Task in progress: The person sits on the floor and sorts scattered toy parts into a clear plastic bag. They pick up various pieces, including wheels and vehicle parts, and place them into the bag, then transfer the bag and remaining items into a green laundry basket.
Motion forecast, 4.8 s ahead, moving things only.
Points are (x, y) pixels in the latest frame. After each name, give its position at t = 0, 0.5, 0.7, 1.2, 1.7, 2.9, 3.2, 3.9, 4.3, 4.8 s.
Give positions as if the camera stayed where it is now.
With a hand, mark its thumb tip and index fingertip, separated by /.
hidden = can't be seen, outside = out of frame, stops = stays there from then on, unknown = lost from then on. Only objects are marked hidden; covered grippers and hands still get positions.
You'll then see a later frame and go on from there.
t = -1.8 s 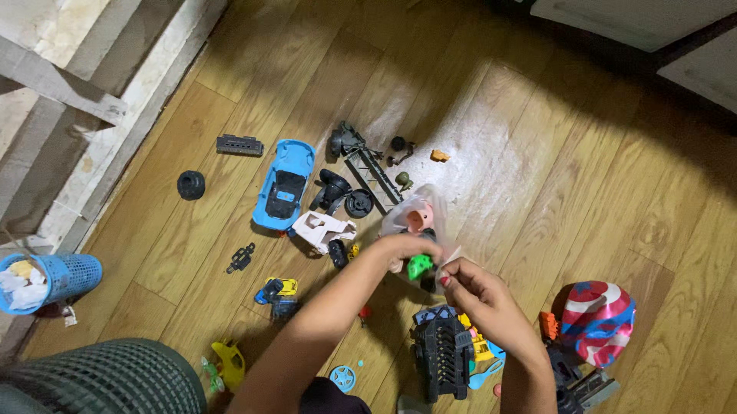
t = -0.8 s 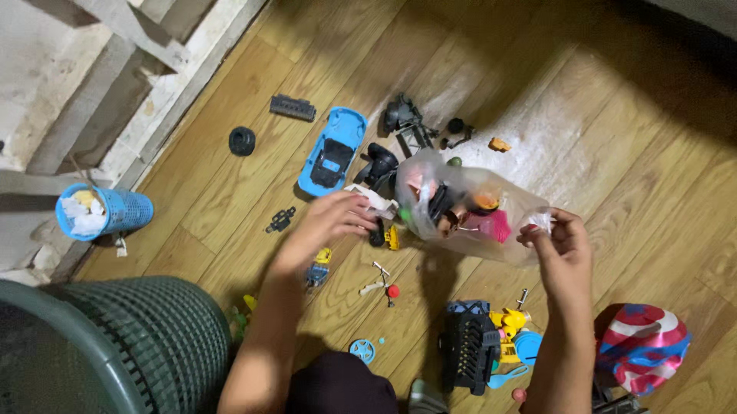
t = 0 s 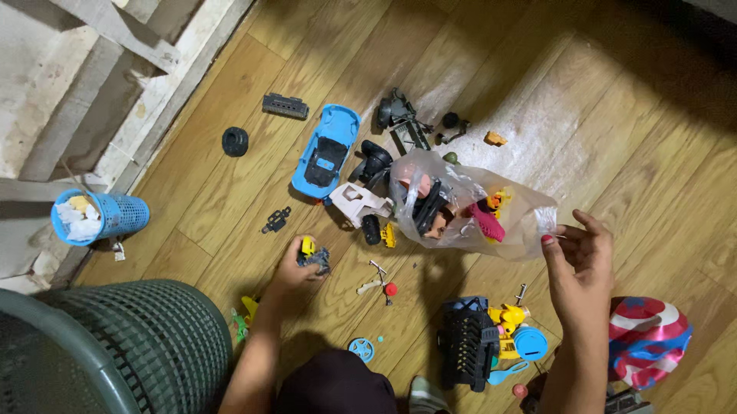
small yellow and blue toy vehicle: (312, 256) (463, 226) (493, 228) (466, 225) (466, 225) (466, 225) (466, 225) hidden hidden hidden
small red round toy piece: (390, 290) (390, 290) (390, 290) (390, 290) hidden (378, 273) (411, 316) (443, 256) (458, 227) (458, 227)
small black toy tire: (371, 229) (371, 229) (371, 229) (371, 229) (371, 229) (368, 267) (367, 280) (307, 257) stops
small yellow ribbed toy part: (388, 235) (388, 235) (388, 235) (388, 235) (388, 235) (393, 296) (415, 304) (456, 200) hidden hidden
small flat black chassis piece: (276, 220) (276, 220) (276, 220) (276, 220) (276, 220) (276, 220) (276, 220) (276, 220) (319, 199) (319, 197)
left hand: (322, 265)/(318, 238) (451, 250)/(471, 209) (482, 243)/(507, 207) (374, 211)/(385, 199) (363, 262)/(363, 254) (390, 287)/(384, 280) (352, 296)/(352, 282) (306, 262)/(300, 255) (335, 205)/(309, 188) (343, 217)/(330, 194)
right hand: (547, 240)/(576, 213) (527, 248)/(549, 229) (537, 250)/(549, 234) (428, 275)/(432, 270) (389, 295)/(378, 282) (382, 274)/(384, 276) (396, 288)/(397, 275) (446, 214)/(467, 185) (470, 228)/(485, 203) (486, 230)/(494, 211)

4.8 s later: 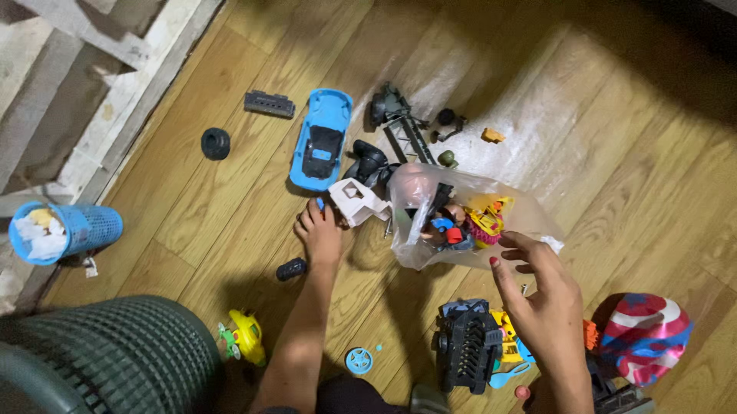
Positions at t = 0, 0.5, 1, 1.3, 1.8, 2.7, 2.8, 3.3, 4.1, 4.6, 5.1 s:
clear plastic bag: (466, 219) (466, 219) (466, 219) (482, 237) (485, 265) (575, 232) stops
blue toy car body: (321, 140) (321, 140) (321, 140) (321, 140) (321, 140) (321, 140) (321, 140) (341, 155) (333, 149) stops
white toy truck cab: (358, 201) (358, 201) (358, 201) (358, 201) (358, 201) (358, 201) (354, 212) (320, 238) (314, 230) stops
gray-green toy crane ladder: (409, 140) (409, 140) (409, 140) (409, 140) (409, 140) (409, 140) (409, 140) (423, 151) (406, 240) (406, 248) (403, 241)
black toy axle with large wheel: (387, 106) (387, 106) (387, 106) (387, 106) (387, 106) (387, 106) (387, 106) (387, 106) (388, 180) (413, 168) (445, 143)
black round wheel hub: hidden hidden hidden hidden (425, 196) (425, 196) (425, 196) (425, 196) hidden hidden (382, 250)
left hand: (339, 229)/(325, 205) (313, 215)/(314, 213) (494, 276)/(501, 236) (419, 262)/(394, 214) (404, 256)/(420, 247) (397, 233)/(403, 216) (396, 235)/(396, 208) (375, 266)/(369, 252) (388, 265)/(384, 223) (388, 247)/(394, 227) (383, 270)/(370, 235)
right hand: (496, 261)/(506, 239) (530, 268)/(542, 243) (570, 279)/(584, 257) (540, 268)/(571, 262) (556, 274)/(552, 262) (498, 249)/(509, 229) (421, 243)/(428, 213) (415, 184)/(456, 126) (391, 239)/(415, 251) (406, 252)/(432, 275) (437, 155)/(479, 141)

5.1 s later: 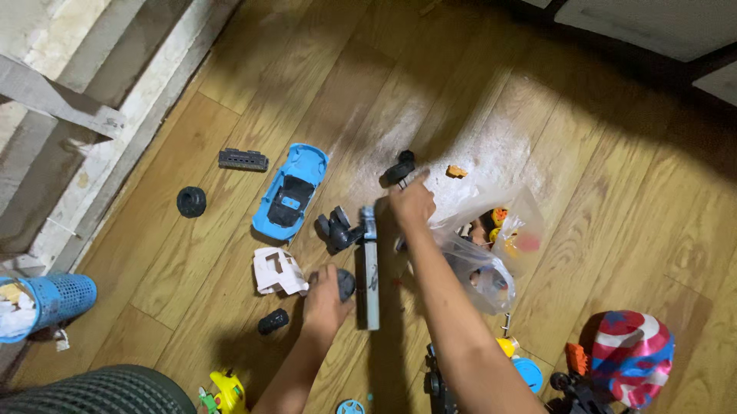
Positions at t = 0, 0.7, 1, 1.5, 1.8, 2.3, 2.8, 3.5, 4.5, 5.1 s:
clear plastic bag: (486, 247) (486, 247) (486, 247) (491, 270) (537, 286) (521, 298) (488, 273) (503, 258) (503, 258) (521, 250)
black toy axle with large wheel: (401, 176) (417, 219) (538, 248) (500, 251) (595, 287) (621, 308) (505, 257) (479, 261) hidden hidden
black and gray wheel assembly: (336, 230) (341, 213) (345, 215) (361, 240) (539, 319) (472, 270) (476, 254) (484, 229) hidden hidden
black round wheel hub: (343, 284) (359, 213) (362, 218) hidden hidden hidden hidden hidden hidden hidden
yellow toy figure and parts: (506, 347) (506, 347) (506, 347) (506, 347) (506, 347) (506, 347) (506, 347) hidden (504, 332) (529, 281)
left hand: (351, 304)/(335, 271) (370, 224)/(355, 209) (373, 232)/(349, 208) (340, 241)/(337, 210) (484, 314)/(504, 272) (475, 281)/(456, 251) (421, 320)/(430, 306) (449, 319)/(464, 298) (443, 297)/(434, 282) (487, 272)/(507, 250)
right hand: (393, 188)/(430, 172) (425, 262)/(425, 268) (537, 273)/(515, 272) (505, 271)/(492, 269) (593, 299)/(567, 302) (612, 320)/(586, 320) (504, 282)/(497, 259) (492, 343)/(496, 321) (485, 346)/(498, 327) (533, 282)/(514, 267)

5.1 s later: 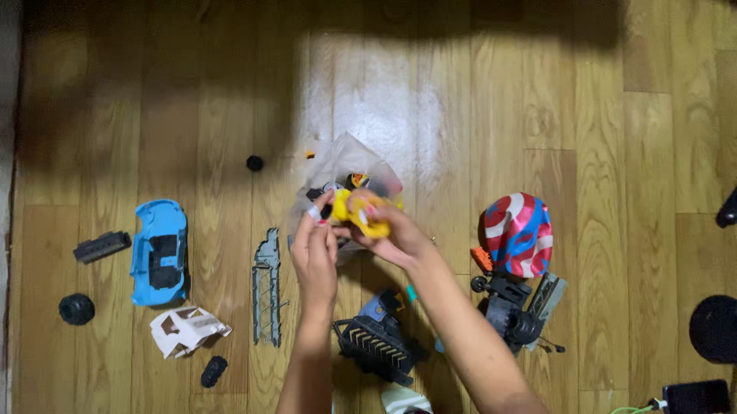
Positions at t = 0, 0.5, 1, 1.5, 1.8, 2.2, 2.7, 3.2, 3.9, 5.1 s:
clear plastic bag: (346, 190) (403, 207) (408, 212) (407, 212) (408, 213) (407, 211) (421, 213) (415, 213) (401, 209) (399, 237)
yellow toy figure and parts: (359, 214) (366, 199) (416, 201) (416, 201) (416, 201) (416, 201) (416, 201) (416, 201) (416, 201) hidden
red, white and blue mask: (517, 233) (517, 233) (509, 245) (539, 214) stops
orange ridged toy piece: (481, 258) (481, 258) (481, 258) (481, 258) (484, 268) (460, 256) (418, 234) hidden hidden hidden
small yellow toy block: hidden hidden hidden (490, 241) (490, 241) (464, 256) (472, 206) (472, 206) (472, 206) hidden
dark gray toy chassis part: (502, 289) (502, 289) (485, 293) (497, 297) (497, 297) (497, 297) (497, 297) (471, 290) (427, 232) (459, 219)
left hand: (324, 226)/(334, 197) (361, 230)/(380, 203) (362, 220)/(372, 202) (358, 220)/(365, 199) (361, 221)/(367, 201) (364, 223)/(372, 203) (361, 228)/(377, 208) (354, 224)/(371, 206) (346, 224)/(368, 206) (303, 233)/(319, 216)
right hand: (371, 211)/(354, 207) (353, 225)/(365, 197) (467, 301)/(480, 278) (495, 276)/(509, 262) (448, 287)/(485, 235) (451, 276)/(455, 262) (397, 251)/(404, 221) (445, 295)/(485, 270) (395, 242)/(420, 224) (473, 198)/(464, 193)

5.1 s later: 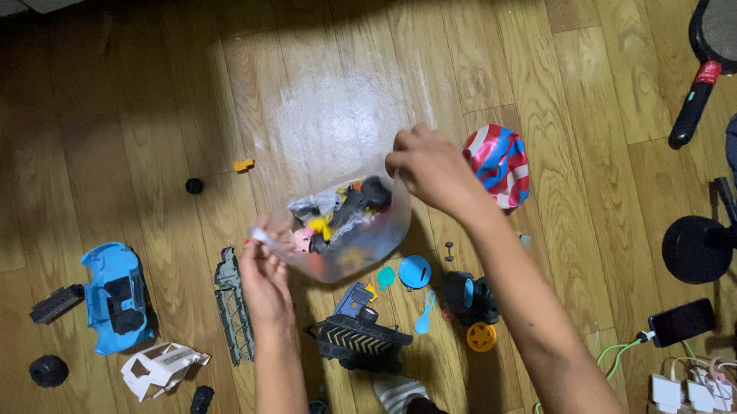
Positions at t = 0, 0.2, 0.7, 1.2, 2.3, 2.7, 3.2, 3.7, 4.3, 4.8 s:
clear plastic bag: (340, 224) (332, 223) (296, 205) (294, 197) (241, 287) outside hidden hidden hidden hidden
left hand: (243, 244)/(261, 222) (234, 254)/(259, 229) (234, 252)/(240, 229) (235, 255)/(238, 229) (159, 364)/(165, 313) outside unknown
right hand: (399, 168)/(388, 166) (380, 178)/(371, 173) (375, 194)/(384, 154) (389, 229)/(383, 215) (332, 253)/(293, 208) outside/(248, 409) outside outside outside outside

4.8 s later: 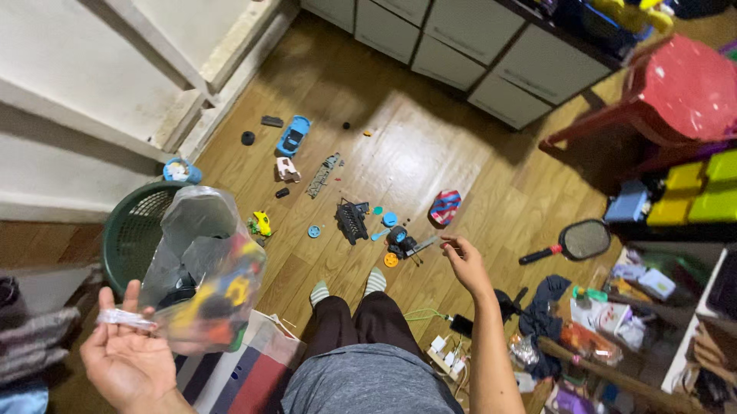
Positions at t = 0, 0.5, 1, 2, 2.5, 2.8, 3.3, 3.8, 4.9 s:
clear plastic bag: (207, 270) (298, 222) (377, 196) (426, 215) (418, 211) (421, 206) (416, 197) (399, 188) (401, 182)
toy wheel with orange hub: (390, 260) (390, 260) (390, 260) (412, 278) (428, 252) (419, 200) (404, 196) hidden hidden
round blue lid: (389, 219) (389, 219) (389, 219) hidden hidden hidden (414, 233) hidden (391, 184)
blue-gray toy truck cab: (376, 226) (376, 226) (376, 226) (376, 226) (376, 226) (376, 226) (376, 226) (386, 222) (383, 183)
left hand: (98, 328)/(105, 288) (214, 238)/(231, 215) (327, 198)/(336, 187) (400, 189)/(413, 194) (394, 190)/(406, 196) (391, 184)/(407, 188) (389, 169)/(407, 170) (370, 171)/(386, 170) (364, 177)/(380, 175)
right hand: (447, 247)/(443, 238) (467, 293)/(466, 287) (437, 312)/(444, 300) (405, 284)/(415, 271) (417, 259)/(432, 248) (412, 205)/(429, 195) (412, 244)/(417, 228) (389, 229)/(378, 219) (386, 193)/(389, 175)

